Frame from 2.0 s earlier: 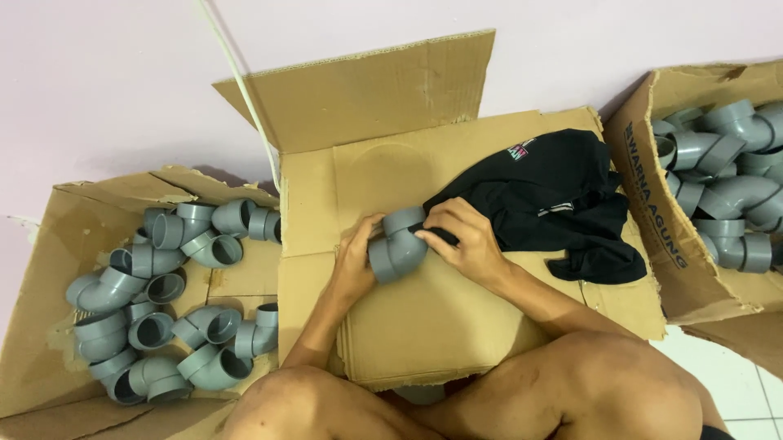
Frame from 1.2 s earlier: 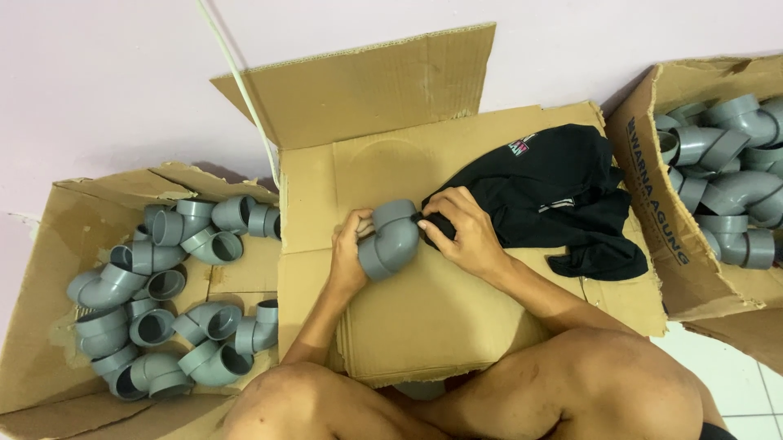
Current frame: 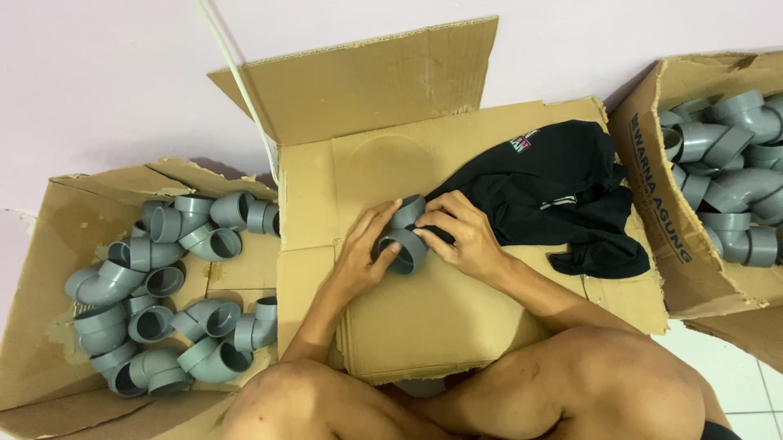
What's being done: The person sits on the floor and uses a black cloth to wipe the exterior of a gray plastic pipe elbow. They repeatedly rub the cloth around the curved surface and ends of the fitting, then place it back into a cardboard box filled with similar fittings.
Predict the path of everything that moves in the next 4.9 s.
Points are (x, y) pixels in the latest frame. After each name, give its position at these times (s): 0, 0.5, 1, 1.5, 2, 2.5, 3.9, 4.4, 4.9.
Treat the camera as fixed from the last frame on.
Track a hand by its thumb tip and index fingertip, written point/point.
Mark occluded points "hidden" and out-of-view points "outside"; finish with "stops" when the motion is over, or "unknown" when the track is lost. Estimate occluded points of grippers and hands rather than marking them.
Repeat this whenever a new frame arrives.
gray plastic pipe elbow: (403, 235) (395, 228) (385, 224) (394, 233) (394, 238) stops
left hand: (400, 240)/(403, 201) (396, 241)/(384, 205) (387, 238)/(380, 201) (389, 237)/(383, 210) (390, 241)/(381, 210) (390, 237)/(383, 220) (382, 245)/(380, 213) (390, 243)/(379, 218) (391, 241)/(382, 216)
right hand: (417, 227)/(417, 226) (416, 229)/(416, 226) (411, 239)/(409, 225) (417, 227)/(412, 223) (412, 237)/(408, 225) (409, 251)/(411, 249) (418, 230)/(416, 222) (420, 226)/(418, 221) (415, 234)/(413, 229)

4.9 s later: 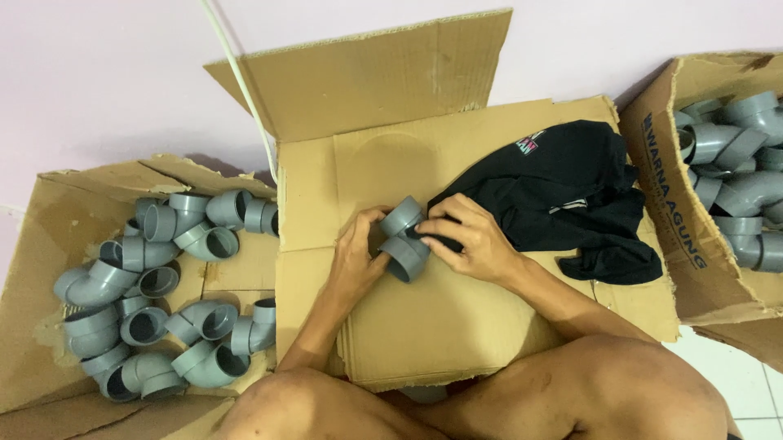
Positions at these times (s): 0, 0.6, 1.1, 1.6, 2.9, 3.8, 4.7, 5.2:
right hand: (421, 236)/(418, 231) (414, 250)/(412, 245) (411, 250)/(411, 244) (421, 228)/(421, 221) (420, 236)/(419, 229) (413, 250)/(411, 245) (412, 254)/(411, 250) (414, 244)/(415, 241)

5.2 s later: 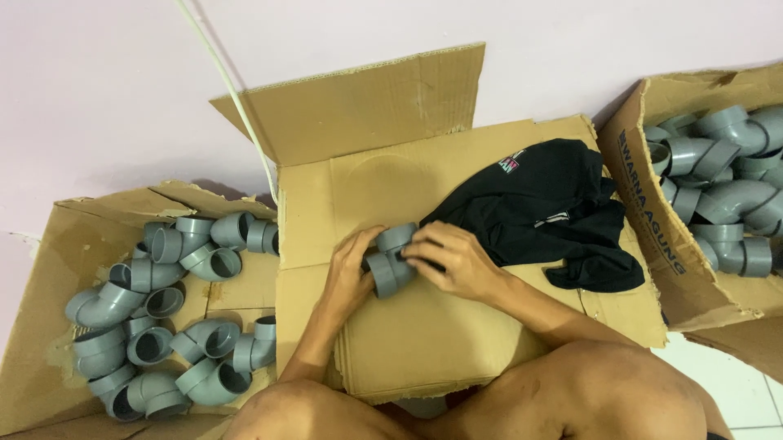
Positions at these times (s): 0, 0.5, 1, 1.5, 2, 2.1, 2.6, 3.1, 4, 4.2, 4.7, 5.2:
left hand: (389, 259)/(388, 227) (385, 257)/(381, 227) (394, 258)/(388, 232) (386, 259)/(384, 232) (376, 253)/(371, 229) (376, 251)/(370, 228) (379, 253)/(375, 228) (379, 251)/(369, 223) (371, 252)/(371, 229) (376, 249)/(371, 228) (391, 258)/(382, 232) (386, 253)/(380, 230)
right hand: (406, 259)/(406, 256) (411, 255)/(405, 247) (410, 262)/(406, 260) (410, 258)/(411, 258) (413, 243)/(413, 238) (407, 259)/(406, 255) (413, 244)/(411, 239) (418, 240)/(417, 237) (402, 284)/(404, 280) (403, 273)/(404, 269) (414, 245)/(410, 242) (411, 251)/(409, 241)

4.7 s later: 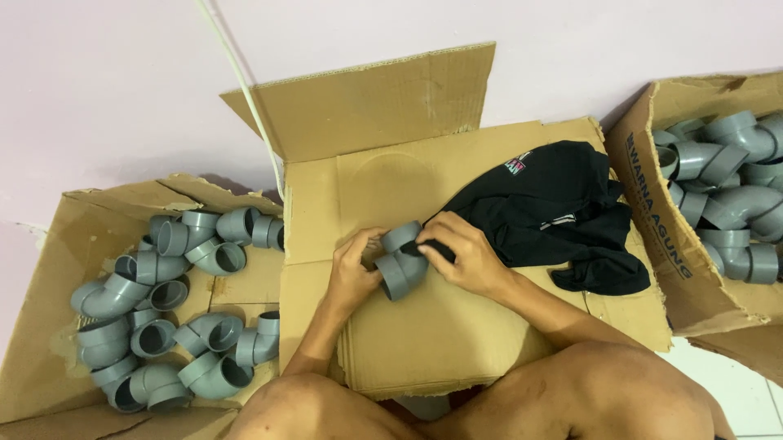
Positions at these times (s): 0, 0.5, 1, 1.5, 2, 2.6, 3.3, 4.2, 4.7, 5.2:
gray plastic pipe elbow: (401, 260) (398, 257) (399, 253) (396, 252) (394, 247) (389, 241) (396, 244) (405, 253) (402, 255) (397, 253)
left hand: (396, 257)/(388, 230) (392, 252)/(386, 228) (390, 252)/(381, 228) (390, 252)/(377, 227) (385, 248)/(373, 226) (378, 246)/(374, 217) (381, 247)/(378, 227) (386, 255)/(385, 230) (394, 258)/(394, 235) (393, 254)/(395, 238)
right hand: (420, 244)/(417, 241) (417, 250)/(416, 240) (423, 238)/(421, 229) (427, 234)/(425, 225) (417, 246)/(413, 240) (416, 246)/(413, 244) (415, 256)/(414, 252) (424, 236)/(420, 229) (417, 255)/(411, 256) (413, 257)/(412, 259)

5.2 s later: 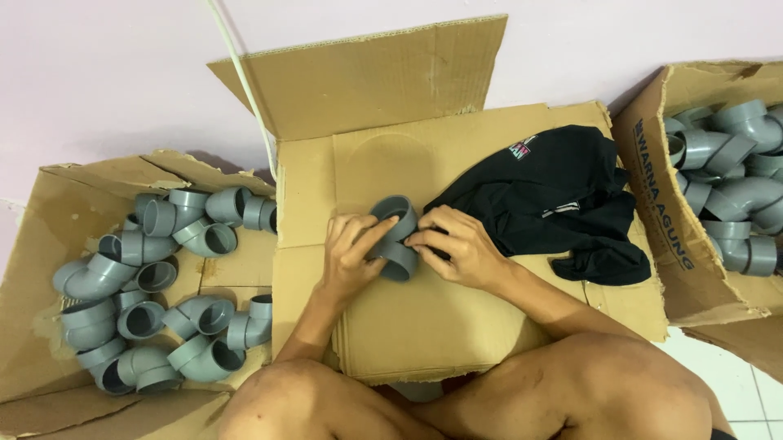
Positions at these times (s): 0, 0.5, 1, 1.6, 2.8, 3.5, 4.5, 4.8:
right hand: (412, 243)/(411, 245) (412, 248)/(414, 250) (415, 248)/(415, 250) (415, 245)/(416, 238) (418, 239)/(407, 229) (419, 238)/(416, 234) (422, 229)/(421, 222) (415, 249)/(414, 248)

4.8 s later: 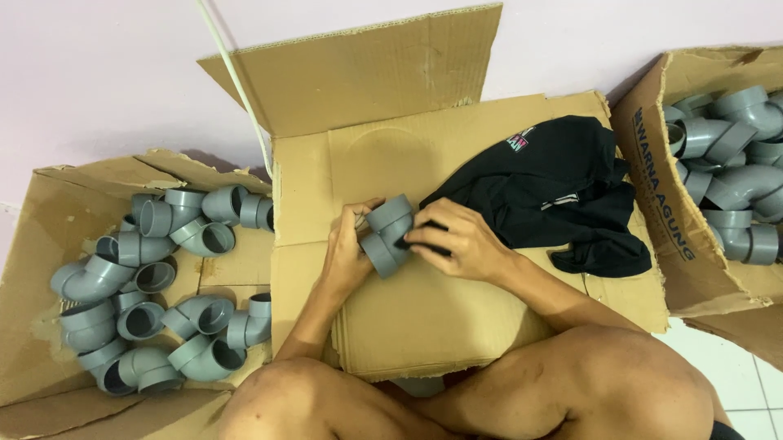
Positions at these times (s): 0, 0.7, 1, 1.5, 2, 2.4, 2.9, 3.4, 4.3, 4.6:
left hand: (392, 238)/(374, 214) (377, 234)/(372, 214) (378, 235)/(370, 215) (380, 233)/(370, 211) (383, 237)/(379, 208) (381, 233)/(376, 209) (375, 232)/(369, 206) (373, 227)/(366, 205) (377, 231)/(372, 212) (381, 233)/(375, 215)
right hand: (410, 243)/(408, 241) (404, 258)/(406, 257) (420, 218)/(417, 214) (405, 250)/(407, 247) (409, 241)/(405, 238) (410, 240)/(404, 238) (416, 224)/(414, 215) (416, 221)/(414, 214) (419, 218)/(418, 212) (409, 237)/(407, 236)

